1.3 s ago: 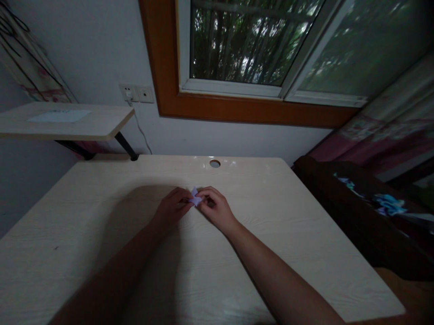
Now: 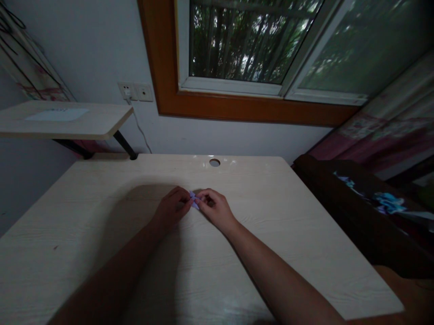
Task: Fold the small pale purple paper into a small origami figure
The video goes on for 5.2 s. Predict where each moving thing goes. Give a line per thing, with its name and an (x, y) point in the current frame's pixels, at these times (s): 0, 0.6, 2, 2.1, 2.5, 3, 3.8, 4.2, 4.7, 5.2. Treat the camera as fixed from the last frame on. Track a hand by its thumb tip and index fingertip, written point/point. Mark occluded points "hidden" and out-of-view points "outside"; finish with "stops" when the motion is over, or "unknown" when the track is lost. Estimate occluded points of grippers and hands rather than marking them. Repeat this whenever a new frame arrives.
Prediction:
left hand: (191, 201)/(189, 203) (189, 202)/(191, 189) (190, 202)/(190, 199) (189, 202)/(190, 199) (190, 201)/(189, 200) (189, 200)/(188, 199) (190, 202)/(191, 201) (190, 202)/(191, 201) (187, 199)/(188, 195) (185, 194)/(186, 192)

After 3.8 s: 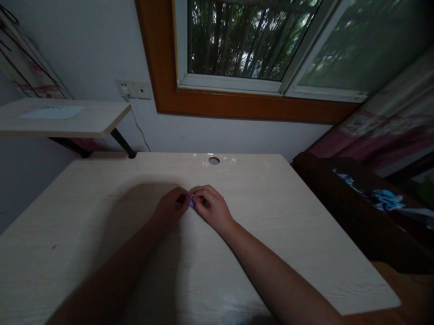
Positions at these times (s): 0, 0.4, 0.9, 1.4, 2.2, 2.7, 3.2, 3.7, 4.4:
left hand: (188, 200)/(189, 199) (188, 200)/(189, 199) (186, 197)/(187, 193) (183, 192)/(185, 191) (191, 202)/(191, 195) (187, 198)/(189, 199) (185, 195)/(184, 198) (185, 197)/(184, 198) (187, 196)/(183, 186)

